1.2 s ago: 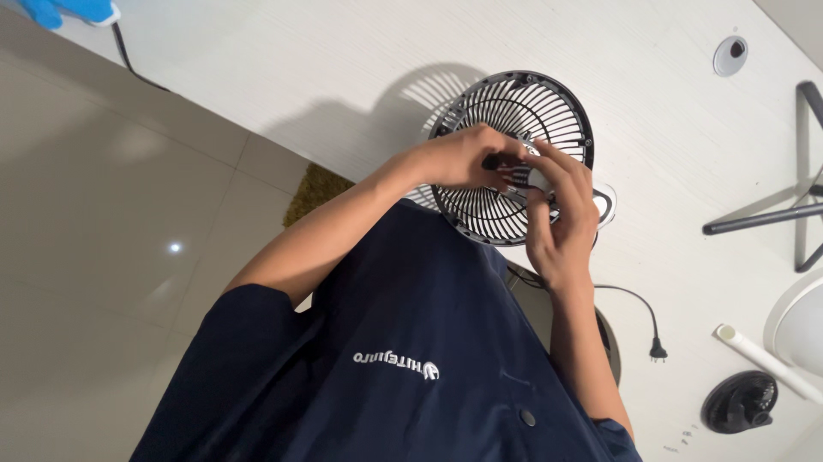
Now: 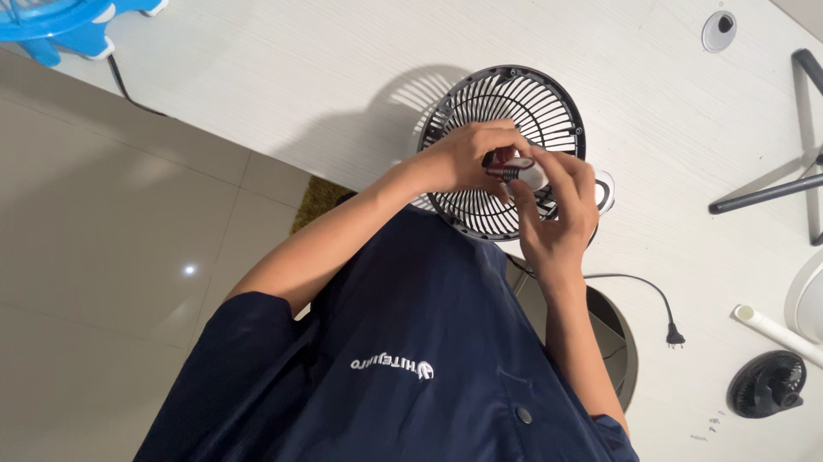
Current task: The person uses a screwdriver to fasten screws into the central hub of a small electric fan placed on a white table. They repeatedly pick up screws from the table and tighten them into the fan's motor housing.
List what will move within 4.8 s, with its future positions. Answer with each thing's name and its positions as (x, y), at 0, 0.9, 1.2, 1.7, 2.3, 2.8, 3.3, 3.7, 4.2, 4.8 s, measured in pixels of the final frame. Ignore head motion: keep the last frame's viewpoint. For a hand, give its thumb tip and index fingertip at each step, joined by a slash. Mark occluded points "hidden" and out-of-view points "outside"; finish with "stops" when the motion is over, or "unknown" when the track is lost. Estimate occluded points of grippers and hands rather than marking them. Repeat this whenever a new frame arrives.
red and white flag-pattern screwdriver: (507, 164) (506, 168) (505, 173) (497, 166) (503, 169) (502, 174) (501, 174) (495, 179) (490, 183) (497, 186)
left hand: (515, 202)/(527, 158) (511, 201)/(519, 160) (498, 187)/(510, 157) (495, 184)/(502, 155) (494, 185)/(513, 159) (497, 192)/(515, 163) (494, 194)/(514, 168) (492, 199)/(497, 165) (464, 142)/(462, 147) (474, 142)/(460, 147)
right hand: (515, 185)/(528, 154) (511, 184)/(532, 154) (508, 190)/(526, 164) (503, 185)/(524, 157) (519, 188)/(535, 157) (520, 196)/(534, 156) (520, 197)/(530, 163) (511, 201)/(522, 165) (497, 208)/(511, 170) (493, 210)/(515, 173)

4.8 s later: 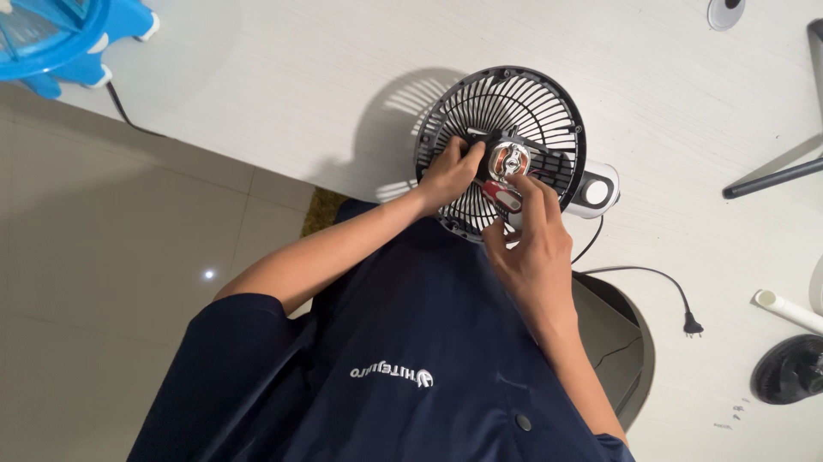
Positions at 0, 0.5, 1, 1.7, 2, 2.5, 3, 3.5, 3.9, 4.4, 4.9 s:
red and white flag-pattern screwdriver: (494, 191) (494, 195) (491, 196) (498, 203) (507, 202) (524, 222) (521, 260) (521, 371) (501, 408) outside (551, 432)
small metal screw: hidden hidden hidden hidden hidden (470, 135) (527, 158) (561, 323) hidden hidden hidden
left hand: (480, 145)/(468, 151) (481, 145)/(466, 154) (471, 141)/(474, 166) (454, 139)/(461, 167) (459, 142)/(457, 175) (467, 138)/(469, 133) (526, 156)/(518, 129) (567, 322)/(572, 311) (558, 372)/(556, 370) (556, 370)/(553, 366) (567, 380)/(569, 378)
right hand: (491, 217)/(511, 178) (488, 220)/(511, 176) (483, 221)/(510, 170) (488, 224)/(508, 189) (500, 234)/(518, 200) (549, 269)/(560, 250) (500, 307)/(537, 276) (486, 377)/(503, 365) (490, 429)/(501, 421) (550, 461)/outside (528, 430)/(537, 443)

